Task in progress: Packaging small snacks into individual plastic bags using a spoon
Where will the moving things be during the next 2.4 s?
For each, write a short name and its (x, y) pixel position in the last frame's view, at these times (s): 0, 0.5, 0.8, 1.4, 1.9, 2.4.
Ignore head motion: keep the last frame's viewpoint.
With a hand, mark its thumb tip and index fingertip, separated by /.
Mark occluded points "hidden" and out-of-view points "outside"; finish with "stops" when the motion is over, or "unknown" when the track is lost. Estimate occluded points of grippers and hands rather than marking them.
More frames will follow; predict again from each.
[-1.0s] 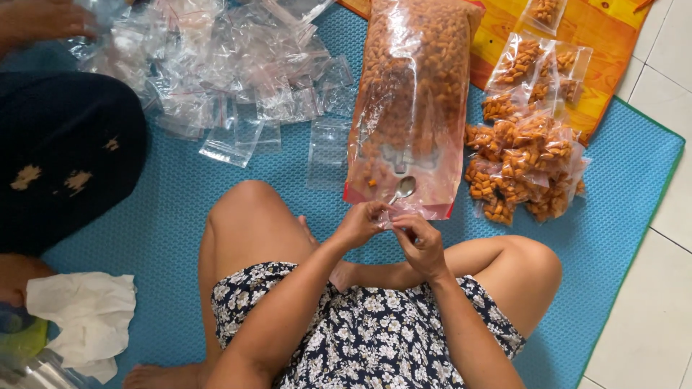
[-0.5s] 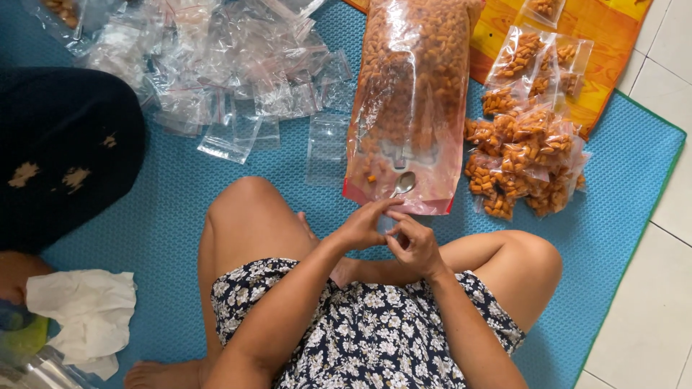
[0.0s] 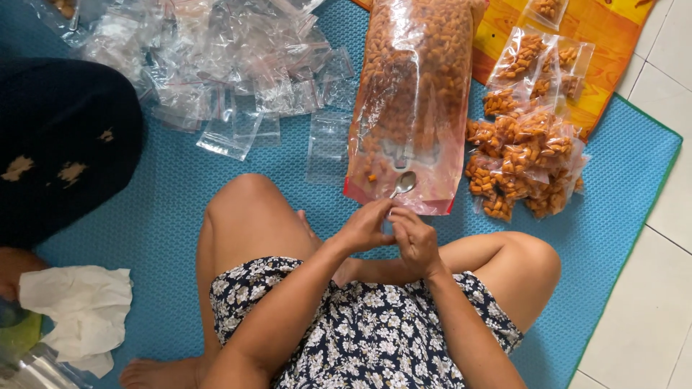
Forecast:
small clear zip bag: (390, 219) (351, 179) (356, 180) (354, 181) (384, 207) (396, 197)
metal spoon: (401, 187) (397, 191) (393, 189) (398, 210) hidden hidden
left hand: (397, 242)/(401, 210) (370, 178)/(363, 163) (379, 197)/(362, 166) (378, 194)/(357, 156) (396, 232)/(393, 197) (400, 213)/(395, 186)
right hand: (398, 223)/(388, 223) (372, 215)/(380, 195) (376, 213)/(390, 198) (407, 216)/(403, 211) (399, 170)/(399, 172) (411, 173)/(410, 168)

